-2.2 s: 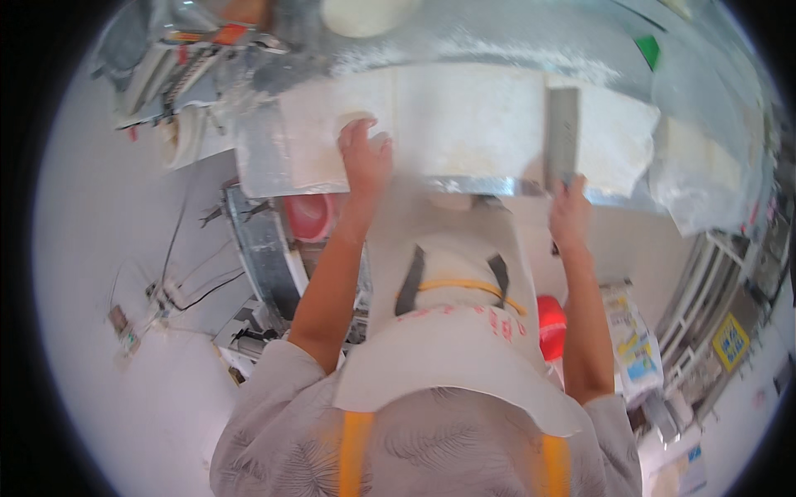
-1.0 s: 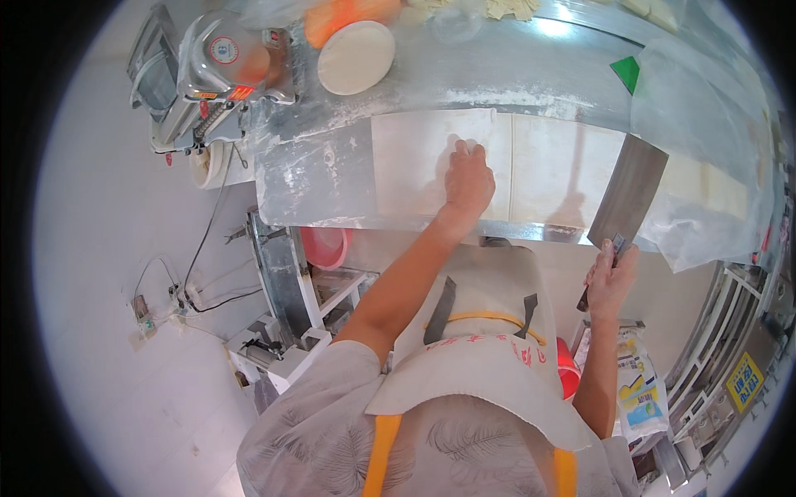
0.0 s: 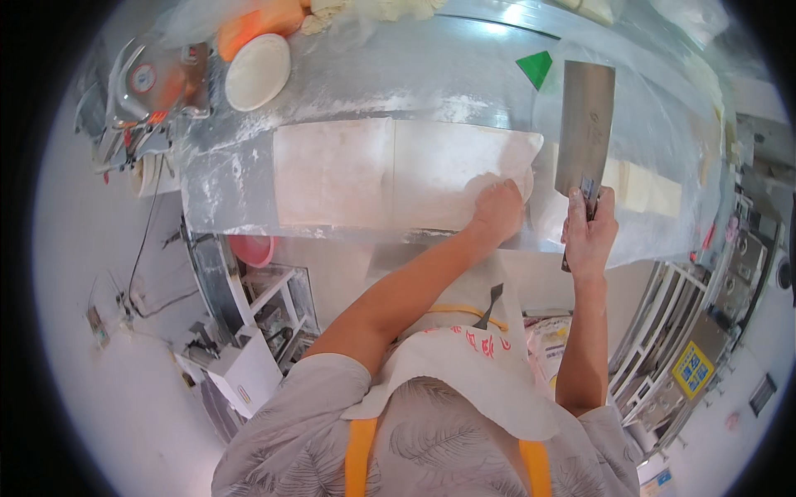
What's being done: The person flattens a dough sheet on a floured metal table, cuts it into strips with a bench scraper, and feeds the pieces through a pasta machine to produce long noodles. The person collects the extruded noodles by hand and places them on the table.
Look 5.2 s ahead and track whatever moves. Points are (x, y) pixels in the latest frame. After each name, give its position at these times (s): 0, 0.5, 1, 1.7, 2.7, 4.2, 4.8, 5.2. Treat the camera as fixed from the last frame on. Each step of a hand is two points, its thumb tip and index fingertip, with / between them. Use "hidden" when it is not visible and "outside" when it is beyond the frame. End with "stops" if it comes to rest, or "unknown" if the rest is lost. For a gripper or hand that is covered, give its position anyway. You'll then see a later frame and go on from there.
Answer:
steel cleaver: (585, 139) (615, 125) (498, 118) (300, 162) (320, 165) (369, 164) (405, 149) (492, 125)
square dough sheet: (463, 174) (445, 163) (342, 170) (347, 165) (347, 165) (347, 165) hidden hidden
stack of dough strips: hidden hidden hidden hidden hidden hidden (324, 211) (316, 195)
left hand: (522, 209)/(509, 197) (452, 175)/(453, 174) (282, 176)/(284, 181) (298, 188)/(290, 197) (296, 192)/(290, 192) (293, 186)/(286, 190) (311, 216)/(298, 196) (305, 212)/(306, 170)
right hand: (577, 192)/(584, 203) (606, 185)/(611, 195) (505, 179)/(519, 189) (342, 174)/(347, 165) (372, 172)/(352, 153) (422, 175)/(413, 158) (449, 184)/(461, 181) (500, 176)/(517, 166)

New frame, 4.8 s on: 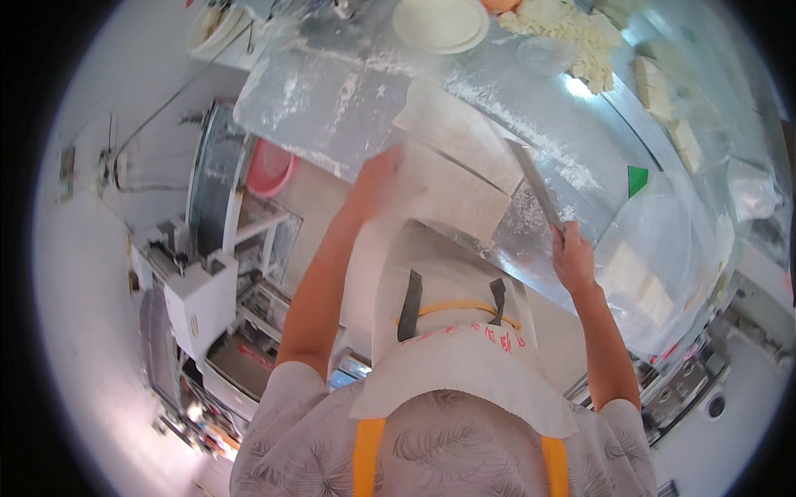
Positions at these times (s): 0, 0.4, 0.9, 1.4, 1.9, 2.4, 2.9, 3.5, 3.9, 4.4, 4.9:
steel cleaver: (536, 184) (598, 205) (591, 179) stops
white flour bowl: (440, 21) (440, 21) (440, 21) (440, 21) (471, 40) (560, 86) stops
grey rectangular tray: hidden outside outside outside hidden hidden (381, 23) (175, 4) outside outside hidden
stack of dough strips: (442, 193) (521, 197) (475, 141) stops
left hand: (417, 188)/(410, 160) (512, 206)/(519, 167) (431, 122)/(413, 103) (377, 64)/(370, 56) outside unknown
right hand: (554, 231)/(563, 234) (583, 243)/(596, 242) (574, 213)/(591, 209) (515, 111)/(529, 106) (498, 75)/(499, 81) (575, 131)/(568, 137) (571, 191)/(569, 188) (505, 147)/(514, 148) (440, 167)/(454, 167) (418, 178)/(430, 177) (389, 120)/(384, 129)

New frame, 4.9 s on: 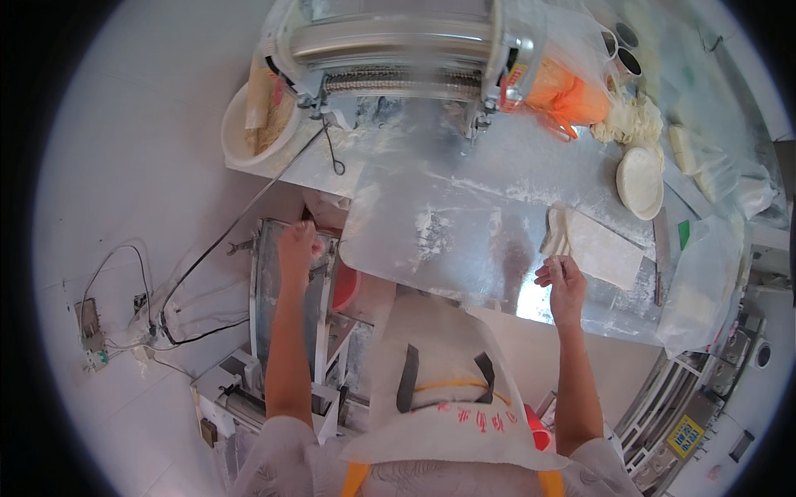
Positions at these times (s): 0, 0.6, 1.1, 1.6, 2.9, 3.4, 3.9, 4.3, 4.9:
left hand: (310, 223)/(313, 227) (313, 228)/(311, 233) (259, 69)/(281, 59) (255, 83)/(269, 68) (248, 92)/(259, 85) (355, 195)/(354, 191) (482, 141)/(477, 140) (475, 127)/(460, 120) (498, 138)/(462, 110)
right hand: (555, 260)/(547, 265) (533, 271)/(527, 275) (536, 273)/(529, 280) (506, 250)/(501, 255) (493, 247)/(490, 249) (570, 248)/(588, 216) (566, 242)/(582, 211) stops

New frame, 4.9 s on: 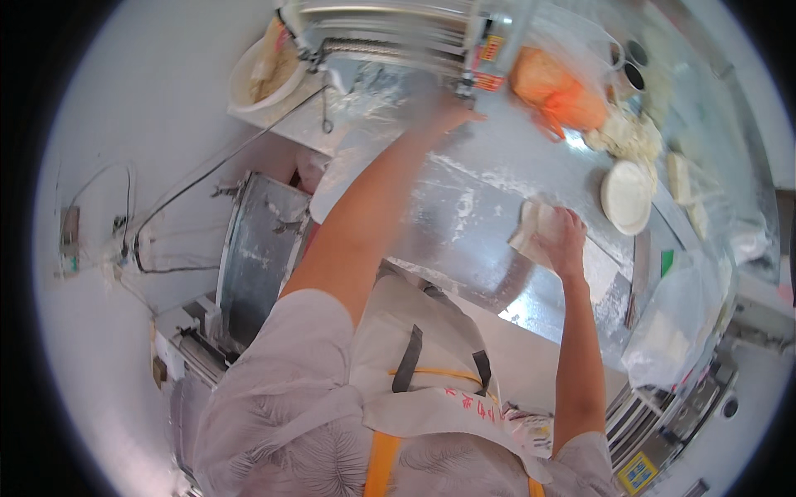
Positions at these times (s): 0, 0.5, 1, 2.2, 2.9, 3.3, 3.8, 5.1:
long dough strip: hidden (572, 263) (590, 119) outside outside outside outside (415, 49)
left hand: (488, 124)/(460, 94) (552, 272)/(555, 241) (594, 92)/(578, 64) outside outside outside outside (383, 116)/(386, 118)
right hand: (541, 240)/(560, 211) (572, 256)/(575, 247) (643, 171)/(638, 143) (519, 59)/(499, 58) (500, 229)/(480, 221) (458, 214)/(439, 212) (498, 252)/(483, 250) (434, 103)/(434, 102)

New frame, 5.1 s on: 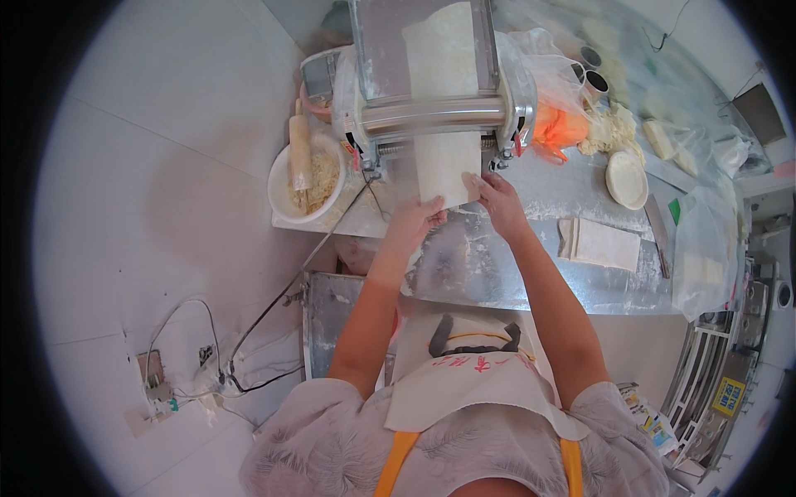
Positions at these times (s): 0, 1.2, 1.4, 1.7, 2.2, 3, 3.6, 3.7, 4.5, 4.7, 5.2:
long dough strip: (444, 137) (450, 163) (455, 171) (454, 181) (456, 195) (457, 211) (462, 230) (459, 233) (463, 239) stops
left hand: (441, 199)/(442, 200) (447, 200)/(446, 197) (448, 174)/(451, 173) (444, 156)/(448, 155) (447, 159)/(451, 156) (447, 164)/(452, 162) (449, 175)/(454, 168) (448, 178)/(452, 171) (449, 164)/(456, 161) (449, 166)/(458, 164) (451, 187)/(455, 187)
right hand: (479, 178)/(472, 175) (459, 222)/(453, 211) (463, 231)/(458, 221) (462, 244)/(459, 238) (465, 261)/(461, 255) (466, 289)/(464, 284) (468, 308)/(463, 300) (467, 310)/(463, 303) (472, 330)/(470, 322) (477, 331)/(477, 323) (488, 339)/(488, 333)

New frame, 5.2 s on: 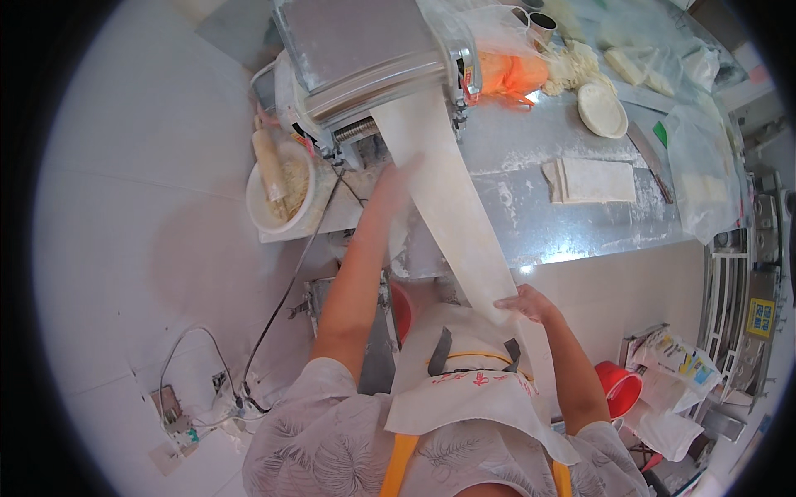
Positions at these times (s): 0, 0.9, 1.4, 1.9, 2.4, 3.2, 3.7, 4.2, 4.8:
long dough strip: (448, 205) (521, 251) (567, 226) stops
short dough strip: hidden (596, 180) (596, 180) (597, 181) (649, 181) outside (358, 14) (362, 31) (370, 47)
left hand: (418, 156)/(424, 156) (464, 227)/(466, 219) (508, 241)/(506, 250) (566, 193)/(552, 186) (568, 189)/(571, 208) outside outside outside (372, 11)/outside
right hand: (498, 304)/(497, 299) (598, 299)/(601, 290) (639, 207)/(640, 199) (618, 189)/(623, 185) (650, 187)/(640, 175) (411, 72)/(414, 62) (489, 187)/(488, 175) (484, 195)/(477, 189) (452, 192)/(445, 188)

